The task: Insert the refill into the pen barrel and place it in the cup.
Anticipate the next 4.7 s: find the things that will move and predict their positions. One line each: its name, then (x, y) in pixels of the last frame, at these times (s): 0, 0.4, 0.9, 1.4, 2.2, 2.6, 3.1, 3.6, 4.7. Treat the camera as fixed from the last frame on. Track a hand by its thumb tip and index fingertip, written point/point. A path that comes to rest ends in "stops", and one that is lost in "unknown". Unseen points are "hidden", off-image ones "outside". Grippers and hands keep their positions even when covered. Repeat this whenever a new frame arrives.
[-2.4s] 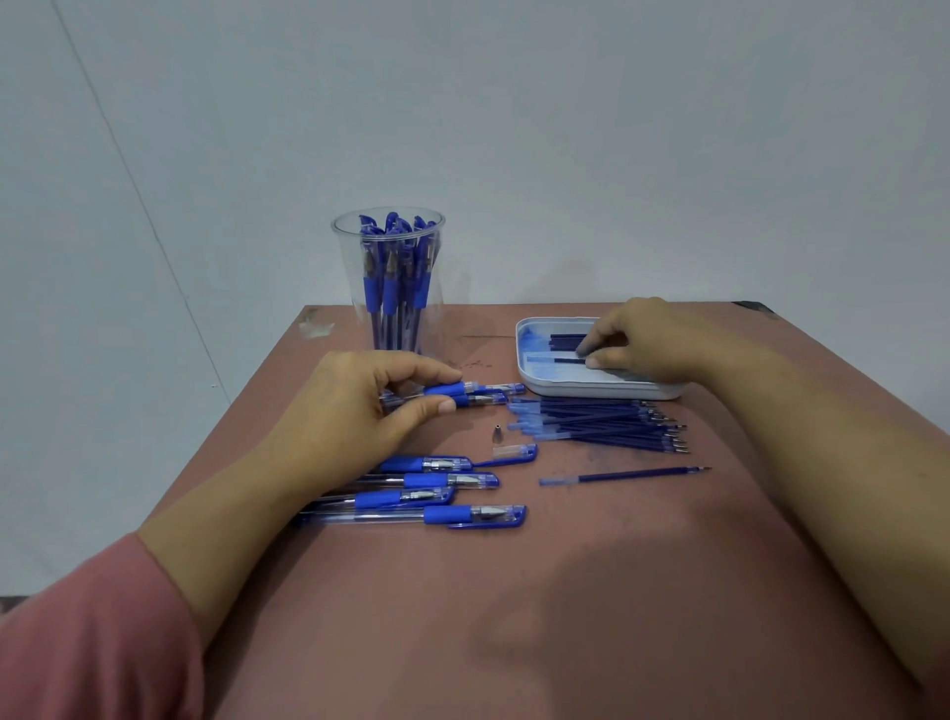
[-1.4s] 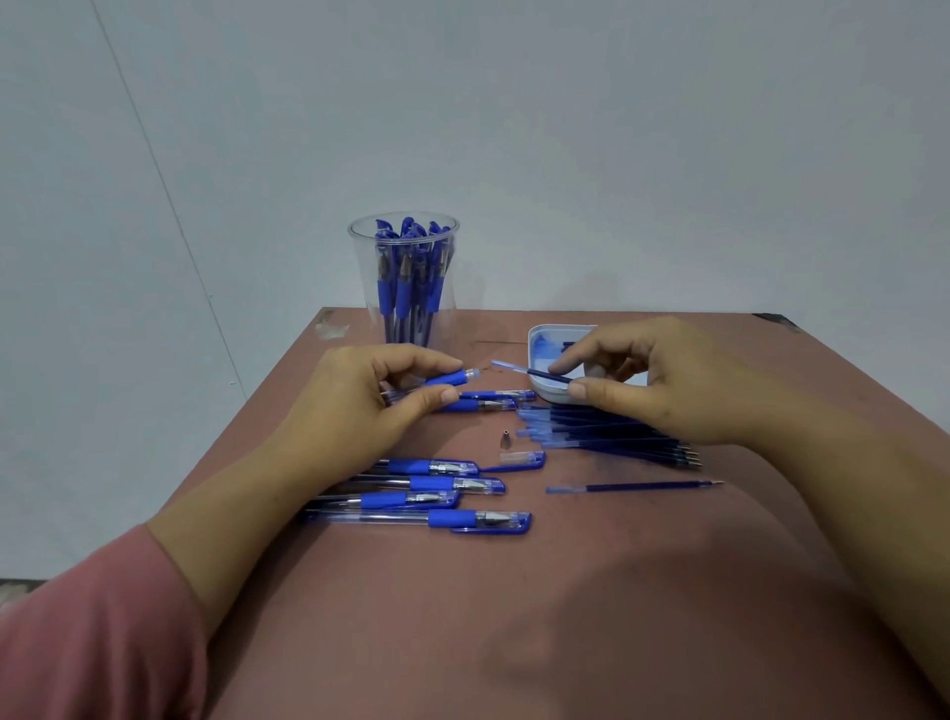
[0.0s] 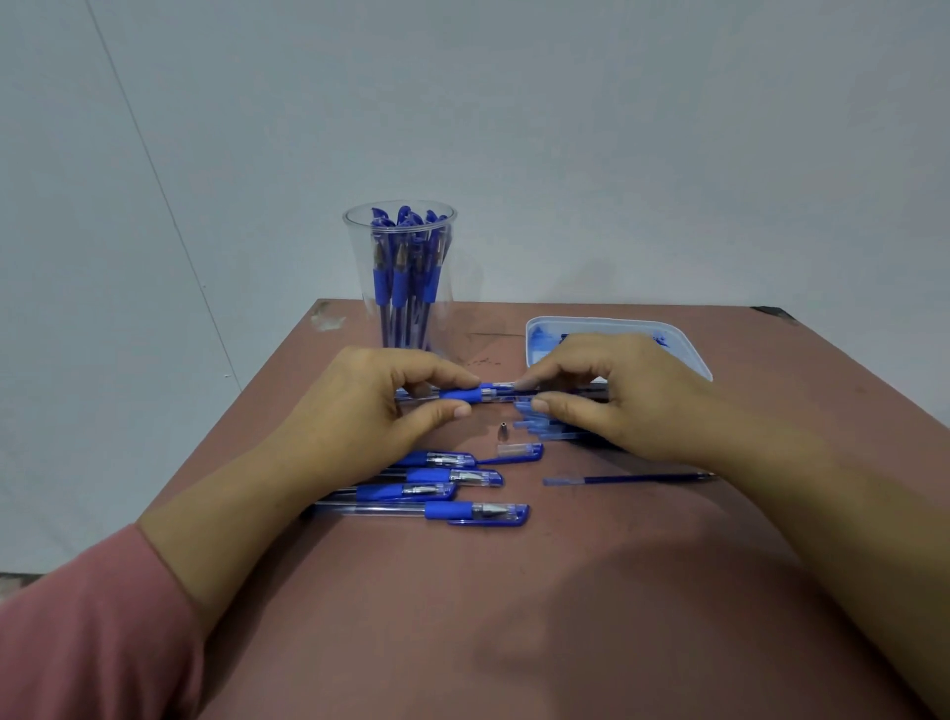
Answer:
clear pen with blue grip: (427, 396) (430, 397) (425, 392) (411, 382) (419, 382) (420, 386) stops
blue ink refill: (558, 393) (522, 394) hidden hidden hidden hidden hidden hidden hidden
metal pen tip: (503, 432) (503, 432) (503, 432) (498, 409) (490, 370) (494, 376) (499, 383) stops
left hand: (467, 405)/(484, 378) (470, 408)/(487, 379) (469, 401)/(485, 371) (452, 389)/(462, 362) (462, 391)/(476, 359) (462, 393)/(477, 362) stops
right hand: (530, 403)/(505, 385) (530, 401)/(509, 390) (517, 395)/(489, 377) (486, 430)/(467, 416) (498, 370)/(488, 356) (494, 388)/(479, 351) (499, 391)/(484, 361) (494, 386)/(485, 384) (507, 391)/(513, 371)

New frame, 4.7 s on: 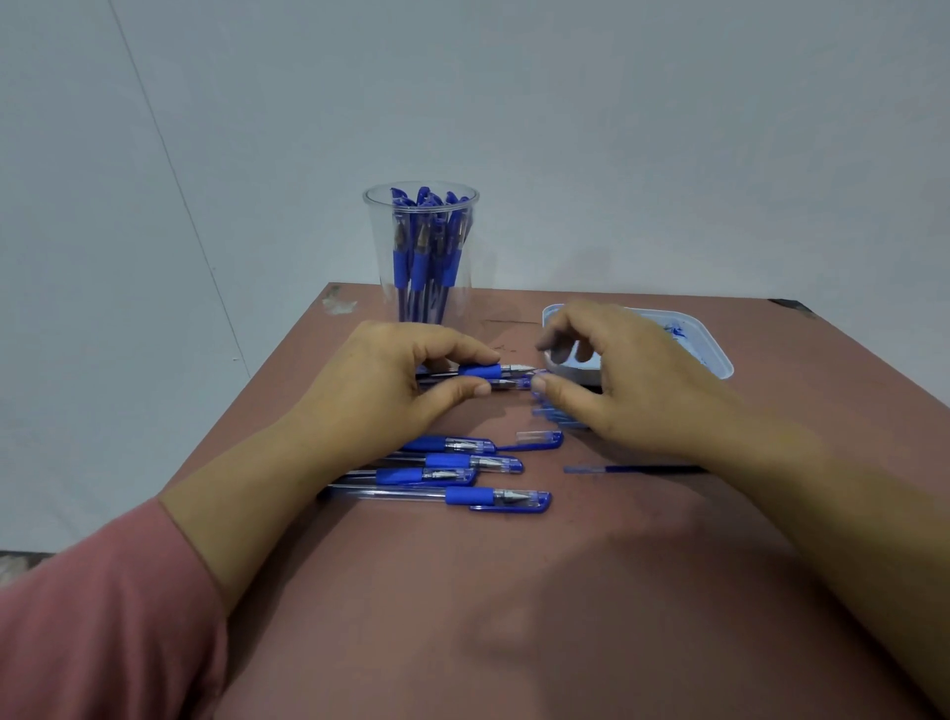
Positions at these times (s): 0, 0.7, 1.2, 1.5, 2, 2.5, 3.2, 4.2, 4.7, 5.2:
clear pen with blue grip: (442, 374) (438, 369) (453, 379) (462, 385) (566, 328) (527, 152) hidden hidden hidden hidden
clear pen cap with blue clip: (534, 439) (564, 369) (543, 370) (541, 372) (633, 297) (600, 112) hidden hidden hidden hidden
clear pen with blue grip: hidden hidden hidden hidden (444, 383) (444, 383) (444, 383) (452, 328) (502, 358) (489, 370)
clear pen cap with blue clip: hidden hidden hidden hidden (510, 383) (510, 383) (510, 383) (525, 331) (573, 357) (558, 359)
left hand: (486, 383)/(499, 352) (475, 376)/(488, 352) (495, 382)/(500, 360) (503, 401)/(509, 359) (489, 510)/(467, 380) (486, 506)/(466, 383) (485, 507)/(466, 381) (491, 449)/(481, 351) (517, 362)/(526, 349) (538, 383)/(536, 354)
right hand: (529, 378)/(536, 357) (556, 371)/(556, 367) (521, 376)/(515, 363) (529, 375)/(520, 367) (624, 298)/(615, 296) (597, 111)/(623, 76) (492, 274)/(491, 245) (507, 332)/(510, 323) (558, 373)/(553, 360) (550, 366)/(544, 352)

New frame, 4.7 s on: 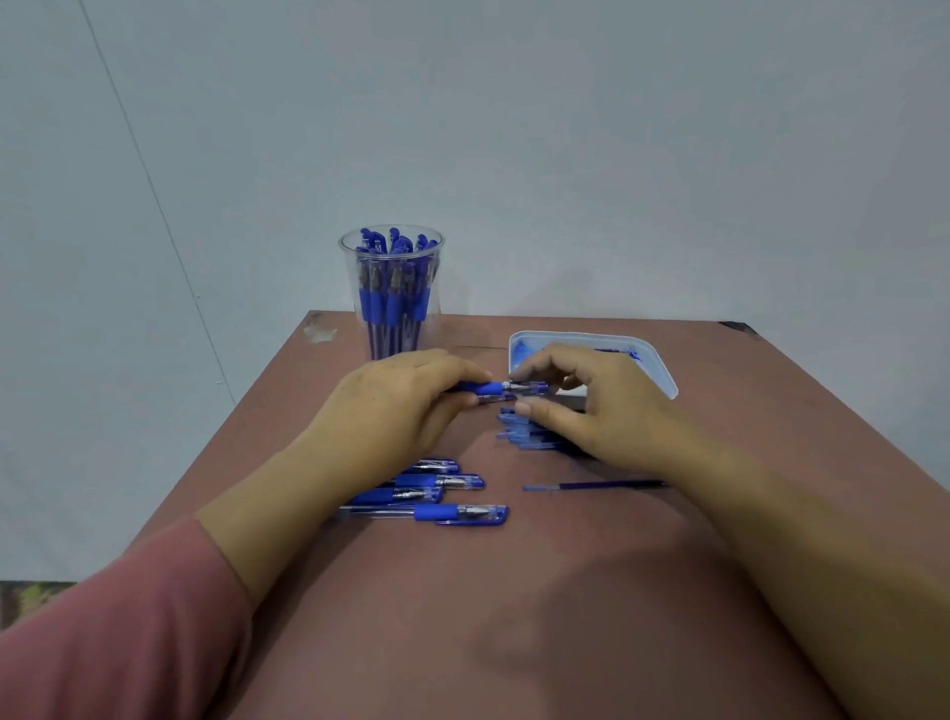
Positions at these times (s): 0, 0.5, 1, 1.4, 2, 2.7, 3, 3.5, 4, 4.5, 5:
clear pen with blue grip: (463, 389) (452, 400) (425, 390) (417, 399) (421, 403) (425, 398) (422, 398) (421, 399) (419, 397) (410, 394) (393, 383)
clear pen cap with blue clip: (525, 387) (515, 388) (551, 369) (508, 464) (507, 454) stops
metal pen tip: hidden hidden (482, 375) (484, 396) (487, 400) (489, 395) (489, 395) (483, 394) (488, 395) (494, 385) (475, 430)
left hand: (477, 392)/(487, 378) (494, 411)/(495, 384) (459, 393)/(480, 368) (459, 408)/(470, 382) (468, 415)/(486, 387) (467, 411)/(476, 382) (467, 409)/(475, 380) (468, 410)/(479, 383) (465, 409)/(475, 381) (456, 404)/(465, 380) (436, 393)/(443, 370)
right hand: (515, 400)/(510, 389) (508, 394)/(503, 381) (556, 369)/(555, 364) (499, 461)/(496, 450) (482, 398)/(481, 393) (488, 389)/(482, 389) (479, 409)/(477, 387) (476, 398)/(468, 386) (481, 404)/(472, 387) (488, 390)/(486, 382) (476, 427)/(458, 430)

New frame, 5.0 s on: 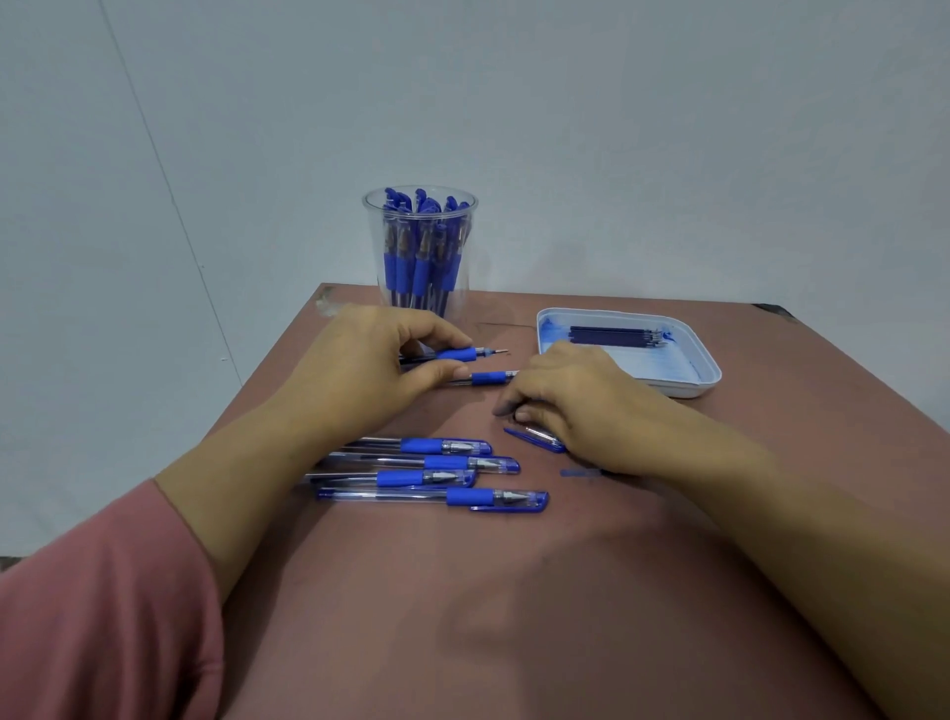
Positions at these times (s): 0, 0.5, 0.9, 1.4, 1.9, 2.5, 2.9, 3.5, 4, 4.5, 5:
clear pen with blue grip: (423, 358) (441, 370) (446, 372) (451, 377) (455, 380) (440, 374) (440, 375) (433, 374) (436, 373) stops
blue ink refill: hidden (523, 365) (537, 368) (563, 372) (584, 377) (620, 390) (616, 395) hidden hidden hidden hidden
blue ink refill: hidden hidden hidden hidden hidden hidden hidden hidden (597, 352) (604, 332) (588, 377)
left hand: (468, 370)/(476, 346) (491, 383)/(497, 359) (494, 386)/(505, 360) (499, 391)/(508, 364) (502, 394)/(512, 368) (487, 389)/(496, 364) stops
right hand: (508, 408)/(488, 410) (520, 370)/(508, 338) (543, 373)/(535, 352) (544, 381)/(528, 353) (544, 382)/(520, 353) (592, 394)/(573, 383) (591, 398)/(575, 382) (602, 339)/(587, 325) (599, 351)/(591, 344) (616, 333)/(589, 324) (589, 384)/(566, 371)

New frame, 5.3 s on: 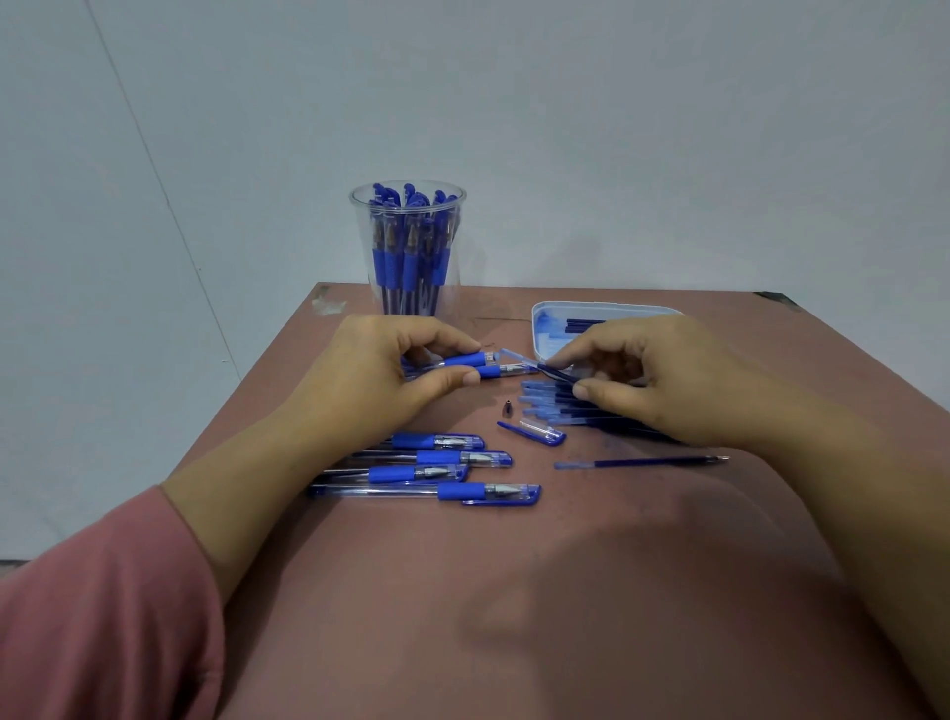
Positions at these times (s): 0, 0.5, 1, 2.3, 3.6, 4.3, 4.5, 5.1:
metal pen tip: (508, 410) (508, 410) (508, 410) (508, 410) (502, 348) (509, 361) (511, 367) (516, 362)
blue ink refill: (568, 379) (567, 374) (569, 372) (511, 360) hidden hidden hidden hidden
right hand: (571, 385)/(548, 372) (567, 373)/(529, 369) (544, 383)/(529, 370) (529, 370)/(516, 358) (497, 350)/(491, 335) (507, 362)/(508, 353) stops

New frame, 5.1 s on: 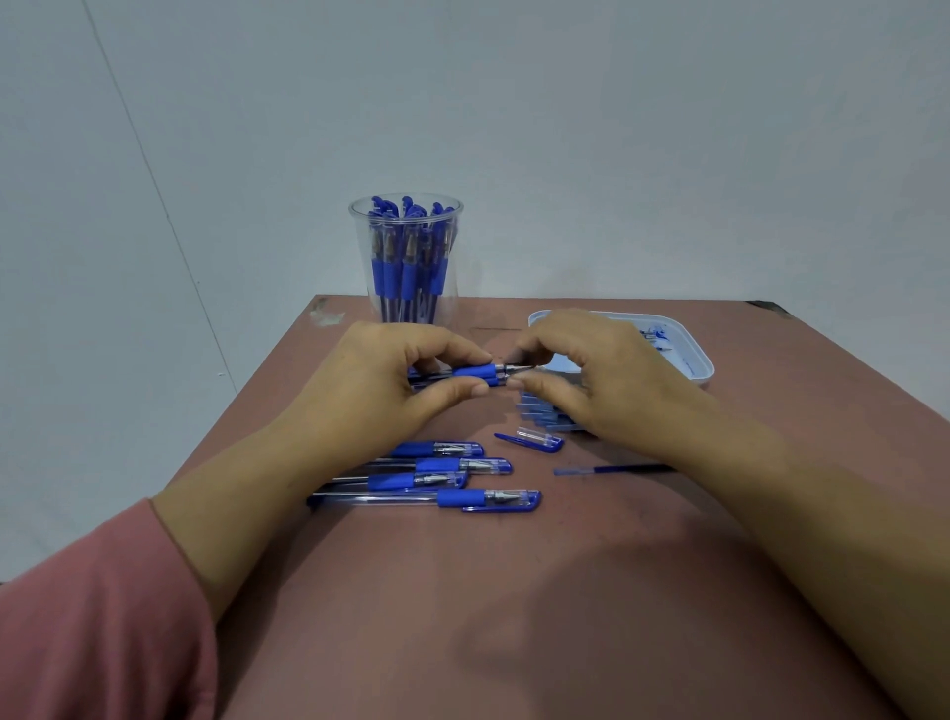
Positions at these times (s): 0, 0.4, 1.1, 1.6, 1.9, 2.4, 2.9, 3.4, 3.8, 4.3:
clear pen with blue grip: (438, 376) (439, 376) (439, 375) (412, 378) (419, 379) (447, 391) (490, 375) (543, 281) (477, 166) (421, 203)
clear pen cap with blue clip: (534, 439) (534, 439) (534, 439) (524, 441) (543, 378) (523, 389) (558, 361) (626, 266) (548, 133) (429, 161)
metal pen tip: (515, 368) (513, 369) (511, 369) (482, 372) (491, 375) hidden hidden hidden hidden hidden
blue ink refill: hidden hidden hidden hidden (594, 462) (583, 505) stops
left hand: (488, 386)/(497, 360) (488, 385)/(497, 359) (491, 385)/(497, 359) (461, 389)/(470, 363) (468, 393)/(478, 365) (491, 401)/(500, 378) (493, 413)/(477, 350) (454, 531)/(436, 404) stops
right hand: (505, 373)/(502, 362) (506, 372)/(503, 362) (503, 366)/(504, 370) (511, 444)/(509, 431) (524, 383)/(521, 369) (502, 389)/(496, 375) (536, 366)/(534, 360) (596, 273)/(600, 260) (525, 143)/(558, 103) (433, 158)/(417, 141)

